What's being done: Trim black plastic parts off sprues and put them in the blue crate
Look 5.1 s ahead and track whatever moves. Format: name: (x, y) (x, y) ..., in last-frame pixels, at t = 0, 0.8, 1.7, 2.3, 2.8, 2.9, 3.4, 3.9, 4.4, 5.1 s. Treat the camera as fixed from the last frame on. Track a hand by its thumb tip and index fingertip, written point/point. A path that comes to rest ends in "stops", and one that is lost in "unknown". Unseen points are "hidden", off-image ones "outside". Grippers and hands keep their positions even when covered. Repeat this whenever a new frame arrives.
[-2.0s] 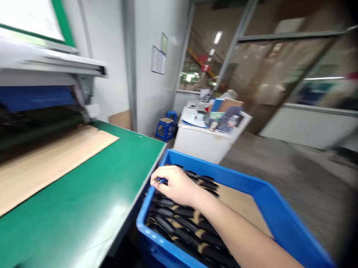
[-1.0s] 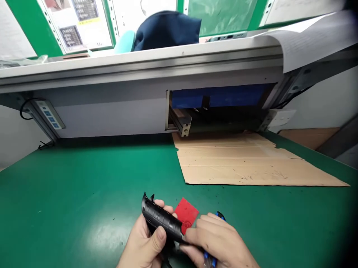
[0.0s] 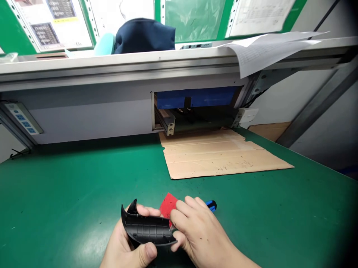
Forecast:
blue utility knife: (195, 214) hidden (194, 217) (198, 225) (199, 224) (200, 224) (196, 227) (193, 237) (191, 248) (207, 250)
stacked pair of small black plastic shells: (148, 228) (151, 232) (142, 223) (146, 234) (143, 232) (143, 232) (143, 236) (146, 239) (151, 249) (142, 244)
left hand: (152, 240)/(145, 210) (151, 254)/(143, 217) (146, 230)/(137, 204) (149, 250)/(137, 215) (147, 244)/(135, 211) (147, 244)/(135, 212) (147, 253)/(133, 218) (145, 255)/(133, 220) outside/(137, 228) (146, 260)/(133, 221)
right hand: (170, 239)/(178, 230) (182, 252)/(183, 243) (169, 259)/(167, 221) (171, 266)/(172, 239) (170, 264)/(173, 231) (168, 263)/(173, 232) outside/(171, 241) outside/(177, 258) outside/(185, 252) (177, 244)/(181, 248)

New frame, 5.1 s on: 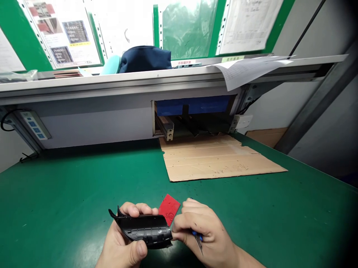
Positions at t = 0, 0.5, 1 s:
right hand: (172, 229)/(176, 236) (177, 231)/(171, 240) (177, 231)/(173, 237)

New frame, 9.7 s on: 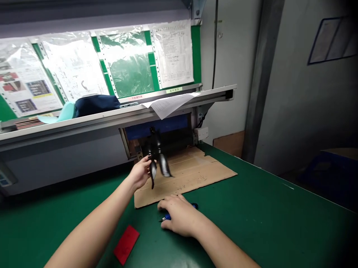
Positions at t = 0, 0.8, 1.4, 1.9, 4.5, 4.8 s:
blue utility knife: (179, 213) (165, 222) stops
red sanding block: (126, 244) (138, 215) (166, 185) (137, 207) (108, 247) (103, 258)
black plastic sprue: (155, 154) (53, 234) (16, 251) (95, 238) (93, 258) (90, 260)
stacked pair of small black plastic shells: (154, 141) (43, 209) (25, 215) (94, 210) (91, 228) (90, 228)
large curved black plastic part: (153, 173) outside outside outside outside outside
large curved black plastic part: (164, 165) outside outside outside outside outside
left hand: (150, 158)/(152, 157) (43, 234)/(59, 221) (33, 234)/(47, 225) (84, 237)/(99, 230) (81, 255)/outside (85, 256)/outside
right hand: (163, 228)/(159, 212) (121, 228)/(121, 212) (157, 180)/(156, 178) (119, 221)/(120, 201) (109, 246)/(89, 251) (112, 239)/(94, 242)

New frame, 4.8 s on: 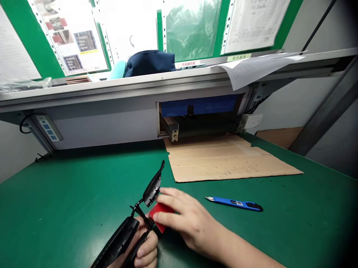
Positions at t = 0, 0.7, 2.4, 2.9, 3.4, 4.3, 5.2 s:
red sanding block: (161, 217) (180, 181) (167, 197) stops
black plastic sprue: (142, 214) (134, 213) (147, 247) hidden hidden (149, 203) (150, 205)
stacked pair of small black plastic shells: (153, 190) (151, 190) (165, 211) (176, 239) (180, 250) (158, 181) (189, 200)
large curved black plastic part: (116, 243) (102, 238) hidden hidden hidden (131, 237) (134, 238)
large curved black plastic part: (134, 252) (129, 247) (191, 244) hidden hidden (177, 237) (173, 231)
left hand: (153, 212)/(147, 245) (147, 209)/(167, 211) (156, 221)/(152, 238) (169, 242)/(159, 250) unknown
right hand: (176, 205)/(159, 203) (183, 188)/(175, 175) (183, 196)/(174, 187) (171, 245)/(175, 239) (185, 251)/(186, 248) (178, 255)/(173, 233) (178, 197)/(184, 201)

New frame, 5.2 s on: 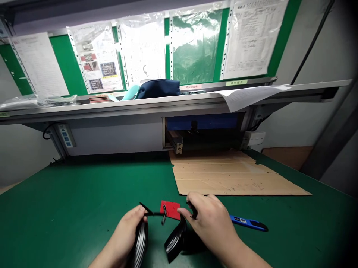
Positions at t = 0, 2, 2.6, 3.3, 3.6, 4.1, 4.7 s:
blue utility knife: (241, 221) (241, 221) (223, 206) (193, 218) (193, 215) (195, 221) (193, 218)
stacked pair of small black plastic shells: (191, 212) (162, 232) (151, 228) (159, 246) (158, 251) (160, 255) (160, 253)
large curved black plastic part: (139, 244) hidden (176, 243) hidden hidden hidden hidden
large curved black plastic part: (176, 241) (195, 240) (195, 240) hidden hidden hidden hidden
left hand: (149, 205)/(148, 220) (162, 232)/(175, 223) (149, 208)/(157, 207) (168, 232)/(168, 256) (169, 235)/(169, 260) (170, 240)/(169, 262) (168, 237)/(169, 261)
right hand: (181, 208)/(187, 214) (166, 252)/(157, 211) (211, 202)/(214, 207) (174, 231)/(169, 219) (169, 249)/(174, 226) (168, 241)/(181, 236) (170, 244)/(179, 230)

